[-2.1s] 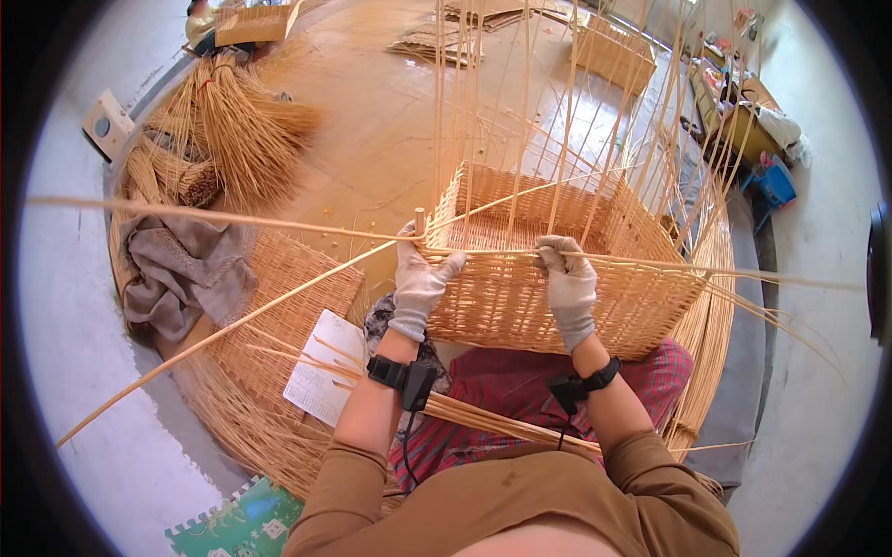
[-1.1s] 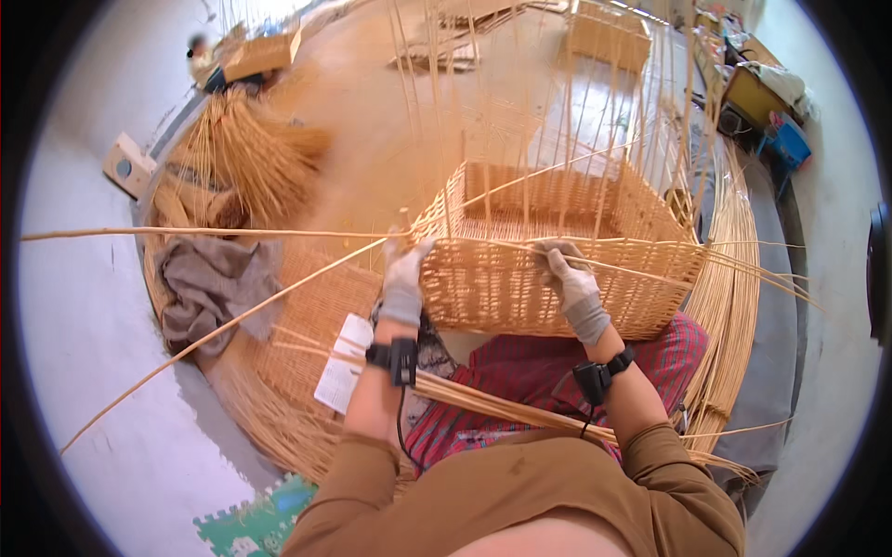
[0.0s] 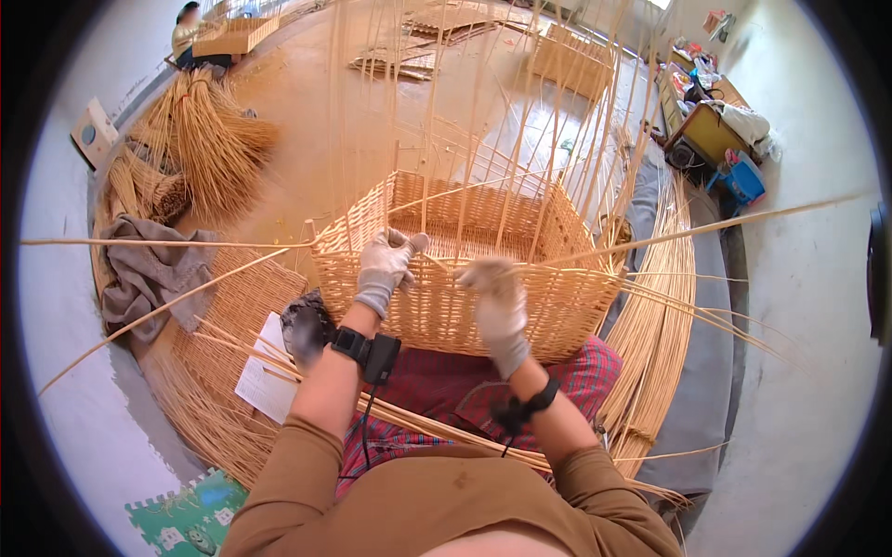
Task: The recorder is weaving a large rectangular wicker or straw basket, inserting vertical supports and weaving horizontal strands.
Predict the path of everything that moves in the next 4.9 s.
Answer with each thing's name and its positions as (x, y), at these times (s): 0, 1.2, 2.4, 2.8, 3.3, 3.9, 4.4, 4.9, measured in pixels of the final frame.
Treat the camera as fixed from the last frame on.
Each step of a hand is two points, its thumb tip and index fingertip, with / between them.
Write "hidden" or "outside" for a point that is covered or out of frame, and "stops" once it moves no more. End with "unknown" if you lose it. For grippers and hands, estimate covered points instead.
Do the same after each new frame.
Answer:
large rectangular wicker basket with upright stakes: (467, 267) (469, 272) (491, 270) (462, 266) (469, 273) stops
left hand: (423, 234)/(405, 245) (529, 256)/(522, 251) (546, 270)/(546, 256) (626, 309)/(638, 272) (329, 275)/(313, 250) (327, 277)/(323, 252) (324, 274)/(319, 256) (321, 273)/(317, 259)
right hand: (495, 262)/(493, 254) (578, 205)/(591, 179) (595, 274)/(611, 267) (611, 261)/(618, 265) (353, 226)/(380, 202) (352, 159)/(338, 169) (322, 184)/(316, 195) (377, 224)/(369, 231)

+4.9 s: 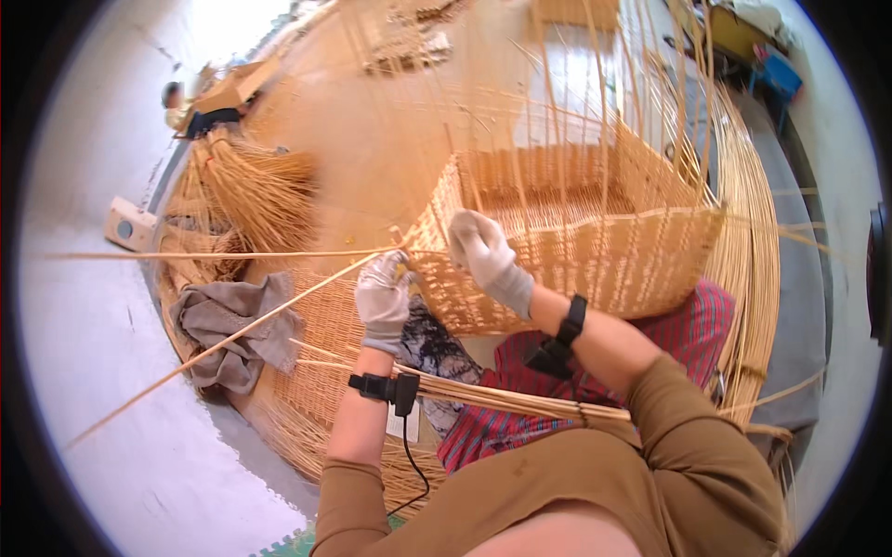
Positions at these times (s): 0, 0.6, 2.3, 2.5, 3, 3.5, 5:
large rectangular wicker basket with upright stakes: (564, 237) (560, 231) (569, 235) (561, 230) (584, 234) (580, 235) (560, 233)
left hand: (413, 274)/(405, 261) (461, 238)/(460, 238) (541, 178)/(513, 176) (589, 213)/(585, 203) (599, 194)/(585, 187) (656, 197)/(644, 204) (391, 254)/(405, 242)
right hand: (459, 206)/(452, 217) (516, 191)/(520, 163) (663, 218)/(660, 210) (671, 182)/(678, 164) (721, 234)/(718, 230) (720, 183)/(736, 152) (386, 314)/(386, 293)

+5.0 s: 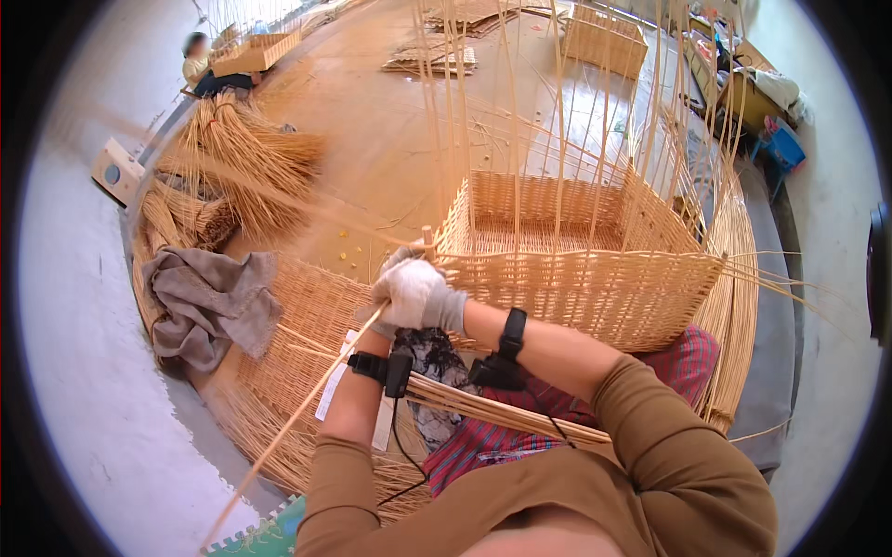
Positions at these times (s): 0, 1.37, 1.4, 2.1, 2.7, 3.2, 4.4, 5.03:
large rectangular wicker basket with upright stakes: (571, 262) (575, 266) (576, 267) (572, 264) (572, 265) (587, 272) (574, 270) (585, 273)
left hand: (400, 253)/(416, 244) (443, 250)/(439, 236) (450, 256)/(445, 241) (456, 245)/(442, 232) (460, 279)/(469, 241) (488, 246)/(480, 221) (588, 247)/(574, 241) (588, 243)/(574, 265)
right hand: (390, 314)/(392, 292) (551, 245)/(549, 240) (550, 245)/(548, 241) (576, 267)/(577, 252) (487, 269)/(478, 236) (540, 319)/(538, 290) (655, 260)/(656, 254) (628, 181)/(637, 145)

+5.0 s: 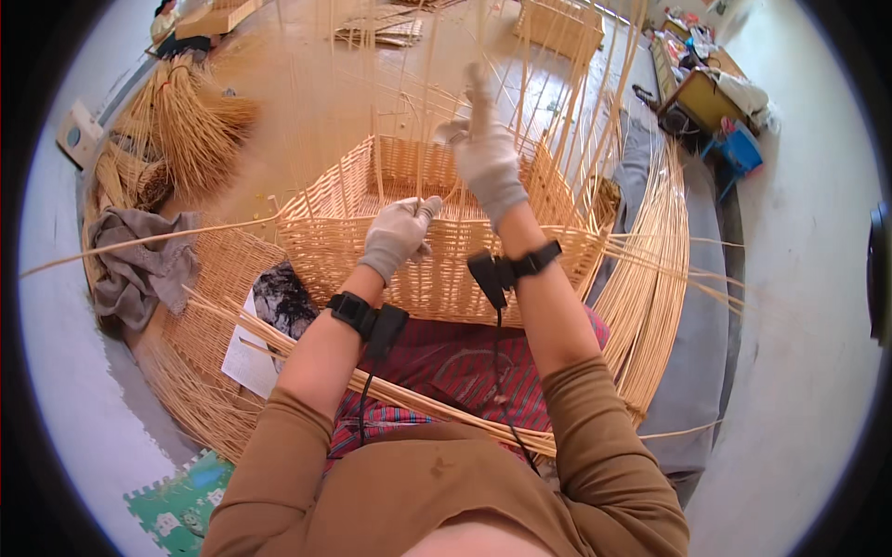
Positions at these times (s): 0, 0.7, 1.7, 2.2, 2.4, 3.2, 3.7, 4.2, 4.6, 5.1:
large rectangular wicker basket with upright stakes: (439, 234) (425, 227) (464, 238) (467, 221) (454, 223) (419, 236) (408, 230) (432, 233) stops
left hand: (442, 203)/(429, 226) (518, 224)/(508, 221) (545, 254)/(576, 227) (574, 255)/(600, 222) (572, 259)/(600, 227) (300, 257)/(286, 243) (289, 249)/(292, 237) (289, 216)/(292, 205) (301, 194)/(298, 182) (327, 247)/(340, 207)
right hand: (478, 139)/(487, 100) (570, 208)/(578, 196) (626, 211)/(641, 204) (632, 235)/(635, 236) (630, 240)/(632, 245) (400, 246)/(392, 211) (228, 289)/(240, 284) (216, 158)/(211, 150) (369, 208)/(351, 228) (352, 126)/(340, 91)

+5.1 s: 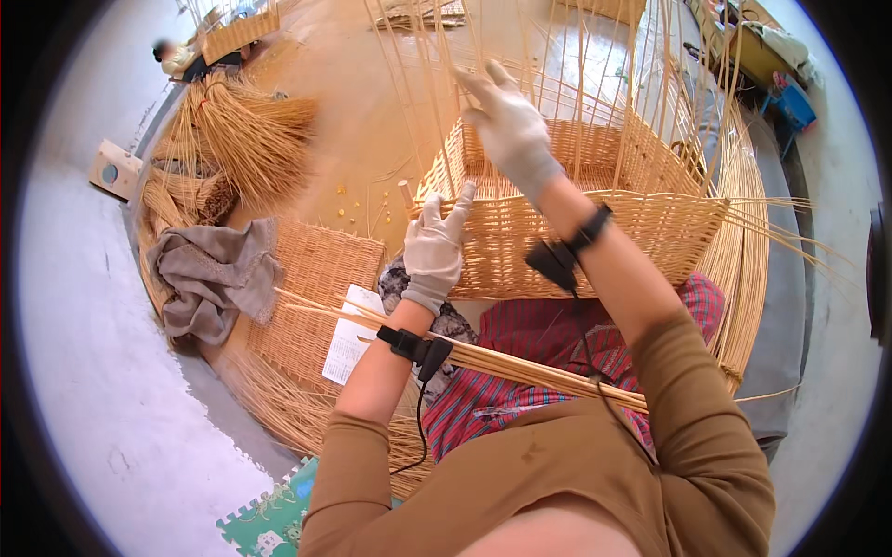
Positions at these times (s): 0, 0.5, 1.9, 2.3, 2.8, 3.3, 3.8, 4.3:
large rectangular wicker basket with upright stakes: (569, 209) (557, 210) (600, 209) (595, 203) (570, 198) (640, 221) (622, 272) (631, 248)
left hand: (454, 232)/(469, 187) (546, 229)/(554, 179) (636, 227)/(664, 195) (686, 218)/(692, 190) (666, 171)/(660, 143) (736, 202)/(728, 161) (668, 296)/(677, 267) (692, 287)/(707, 254)
right hand: (481, 99)/(466, 62) (571, 120)/(578, 86) (751, 234)/(748, 223) (672, 263)/(669, 251) (674, 251)/(651, 251) (739, 293)/(714, 268) (672, 351)/(646, 331) (691, 338)/(663, 314)

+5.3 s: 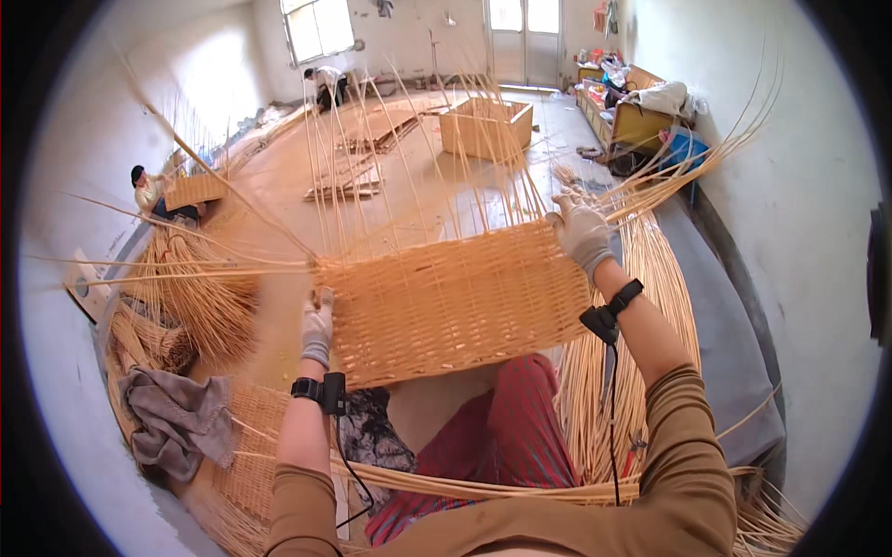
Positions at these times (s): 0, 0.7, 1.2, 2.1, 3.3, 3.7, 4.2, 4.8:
large rectangular wicker basket with upright stakes: (453, 304) (453, 307) (458, 297) (457, 302) (460, 348) (451, 346) stops
left hand: (326, 287)/(313, 289) (320, 260)/(312, 277) (330, 261)/(322, 269) (414, 281)/(402, 258) (326, 363)/(317, 354) (311, 379)/(301, 369) (307, 322)/(305, 307) (339, 338)/(327, 323)
right hand: (551, 213)/(557, 195) (579, 216)/(583, 212) (574, 227)/(574, 206) (462, 328)/(457, 290) (444, 374)/(456, 356) (336, 417)/(326, 398) (335, 453)/(332, 448) (453, 315)/(446, 310)

